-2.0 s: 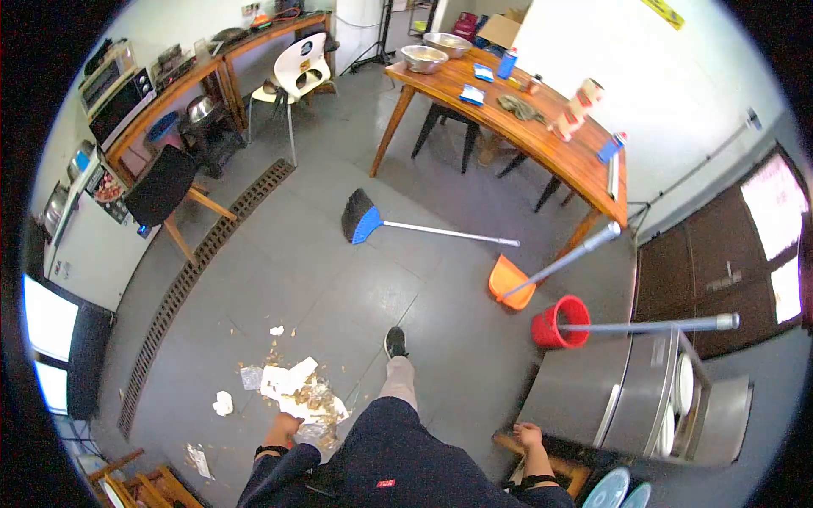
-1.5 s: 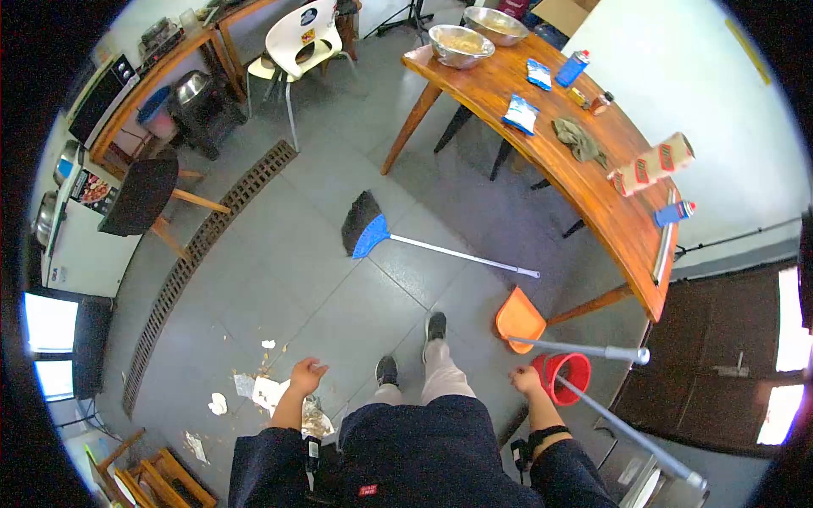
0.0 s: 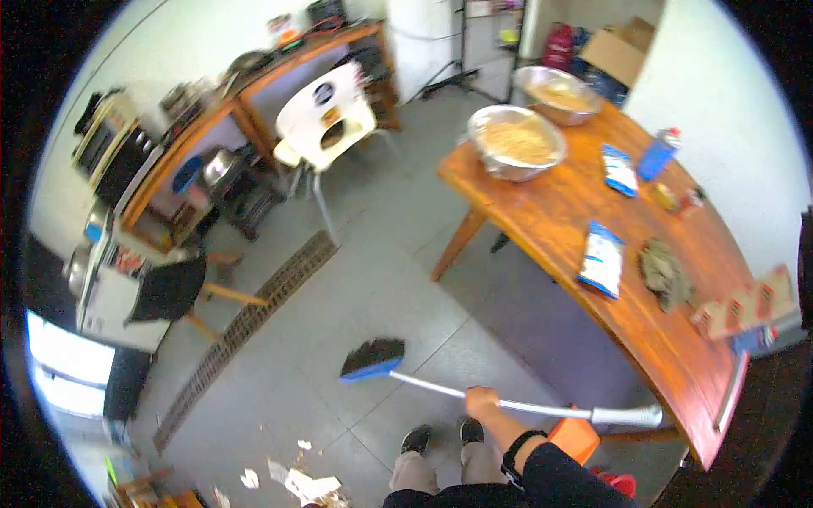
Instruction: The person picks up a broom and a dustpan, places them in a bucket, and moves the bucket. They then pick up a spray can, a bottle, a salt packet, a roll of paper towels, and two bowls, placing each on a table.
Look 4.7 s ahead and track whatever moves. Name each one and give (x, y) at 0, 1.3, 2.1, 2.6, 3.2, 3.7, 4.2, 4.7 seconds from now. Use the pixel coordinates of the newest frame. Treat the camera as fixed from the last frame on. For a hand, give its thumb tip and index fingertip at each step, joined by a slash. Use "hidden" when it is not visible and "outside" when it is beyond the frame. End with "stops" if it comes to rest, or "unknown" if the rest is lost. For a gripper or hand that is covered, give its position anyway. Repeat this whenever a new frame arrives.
blue broom with gray handle: (464, 395) outside outside outside outside outside outside hidden
orange long-handled dustpan: (574, 439) (574, 439) (602, 492) outside (700, 505) (671, 463) stops
left hand: outside/(325, 504) outside outside unknown
right hand: (472, 401)/(473, 398) outside outside outside outside outside outside unknown

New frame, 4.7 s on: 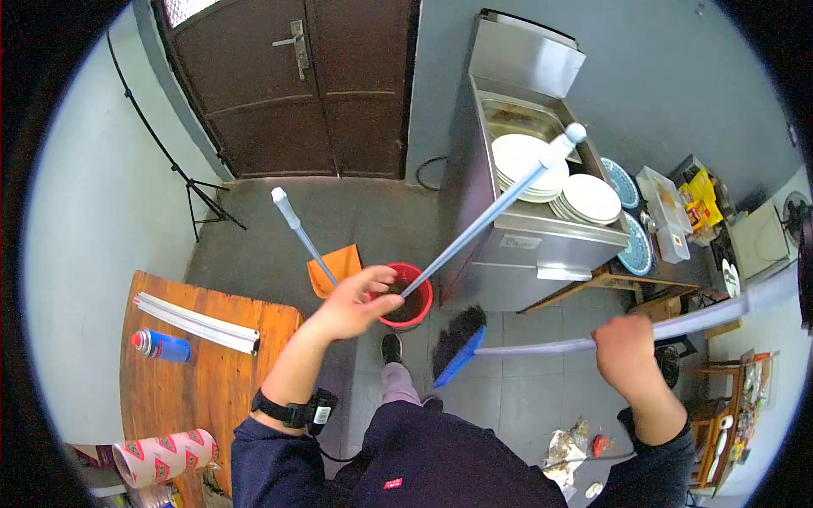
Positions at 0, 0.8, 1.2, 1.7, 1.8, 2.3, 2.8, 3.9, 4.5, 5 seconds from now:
blue broom with gray handle: (559, 347) (479, 137) (468, 89) (434, 178) (436, 190) (448, 216) (414, 203) (312, 310) (304, 320) (305, 284)
mop with pale blue handle: (476, 229) (476, 229) (476, 229) (476, 229) (476, 229) (498, 227) (473, 215) (302, 276) (299, 303) (282, 312)
left hand: (396, 302)/(393, 272) (456, 180)/(461, 159) (454, 103)/(463, 91) (426, 183)/(437, 178) (428, 195)/(437, 188) (455, 221)/(458, 216) (426, 212)/(428, 207) (315, 310)/(310, 310) (307, 321)/(307, 324) (294, 303)/(291, 303)
right hand: (607, 346)/(608, 348) (646, 51)/(633, 18) (507, 34)/(500, 24) (601, 133)/(609, 107) (588, 156)/(599, 126) (532, 156)/(544, 134) (487, 148)/(489, 133) (295, 299)/(292, 290) (306, 318)/(300, 309) (310, 309)/(292, 294)

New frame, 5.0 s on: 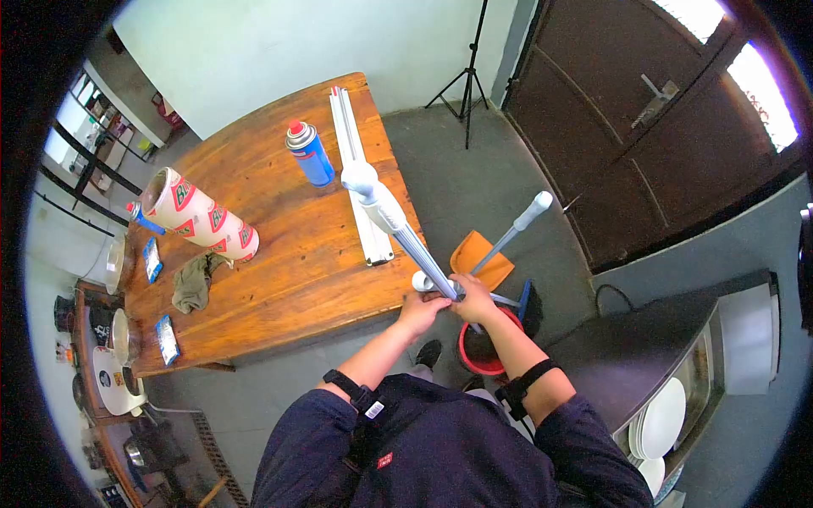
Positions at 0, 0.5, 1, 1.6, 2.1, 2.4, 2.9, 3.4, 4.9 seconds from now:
blue broom with gray handle: (473, 292) (480, 291) (478, 290) (487, 286) (600, 324) (613, 345) (606, 362) (597, 365) (585, 341)
mop with pale blue handle: (426, 260) (408, 262) (377, 293) (390, 286) (574, 356) (596, 415) (599, 417) (601, 424) (623, 419)
left hand: (450, 298)/(447, 289) (422, 303)/(399, 272) (416, 296)/(393, 272) (429, 298)/(403, 264) (566, 368)/(570, 366) (589, 421)/(590, 411) (584, 413)/(593, 401) (627, 387)/(642, 373) (611, 362)/(635, 342)
right hand: (449, 305)/(453, 276) (440, 307)/(447, 266) (450, 294)/(448, 270) (464, 284)/(465, 268) (647, 333)/(654, 330) (671, 368)/(676, 366) (668, 386)/(672, 386) (678, 419)/(674, 415) (660, 429)/(669, 429)

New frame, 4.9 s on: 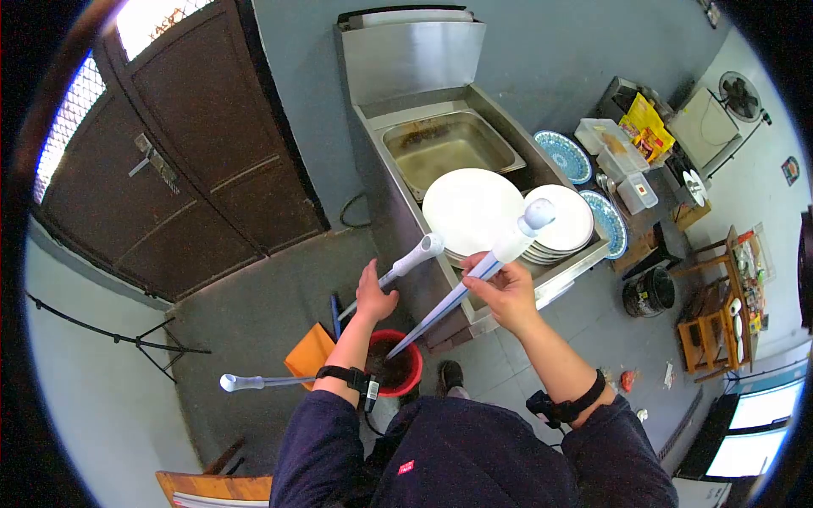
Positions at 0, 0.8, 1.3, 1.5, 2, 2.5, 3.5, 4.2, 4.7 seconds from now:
mop with pale blue handle: (457, 295) (466, 326) (475, 329) (472, 334) (472, 334) (472, 334) (472, 334) hidden hidden
left hand: (393, 292)/(372, 260) (388, 316)/(362, 287) (383, 338)/(359, 313) (376, 353)/(354, 331) (387, 393)/(378, 384) (559, 402)/(558, 391) outside outside outside
right hand: (468, 284)/(472, 264) (485, 322)/(493, 303) (488, 333)/(505, 295) (501, 342)/(525, 303) (569, 462)/(574, 464) outside outside outside outside

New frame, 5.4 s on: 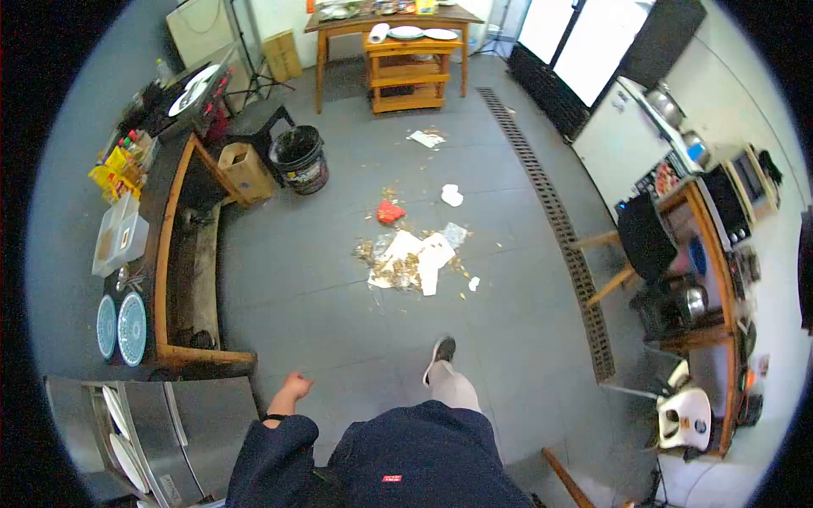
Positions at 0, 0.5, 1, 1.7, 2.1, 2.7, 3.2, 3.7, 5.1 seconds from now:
blue spray can with red top: hidden (549, 308) (490, 200) (421, 105) (414, 29) outside (359, 6) (377, 4) (383, 5)
left hand: (314, 382)/(303, 382) (294, 321)/(283, 320) unknown
right hand: (514, 500)/(521, 498) (550, 292)/(563, 292) unknown

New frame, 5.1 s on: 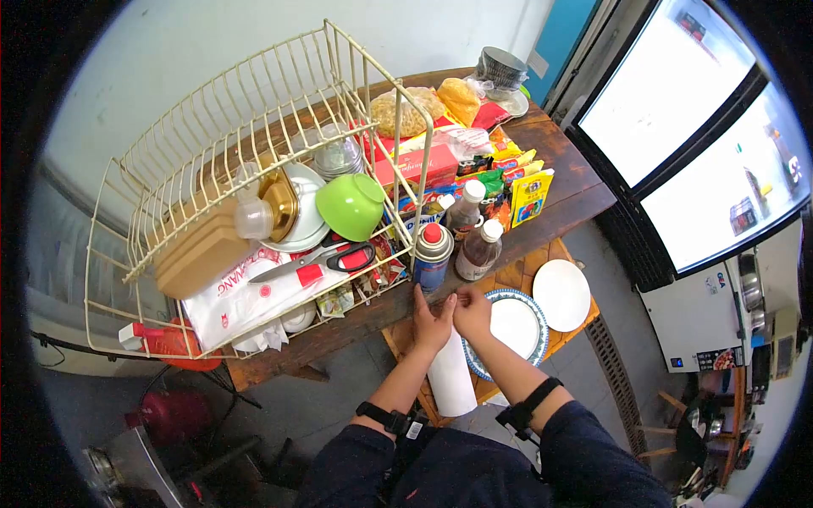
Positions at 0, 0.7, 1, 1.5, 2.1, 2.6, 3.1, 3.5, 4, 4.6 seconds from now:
left hand: (455, 297)/(416, 286) (459, 307)/(427, 290) (444, 367)/(446, 356) (528, 489)/(532, 475) (553, 487)/(550, 481) outside outside outside outside outside
right hand: (456, 299)/(464, 286) (470, 302)/(486, 273) (530, 358)/(539, 342) outside outside outside outside outside outside unknown

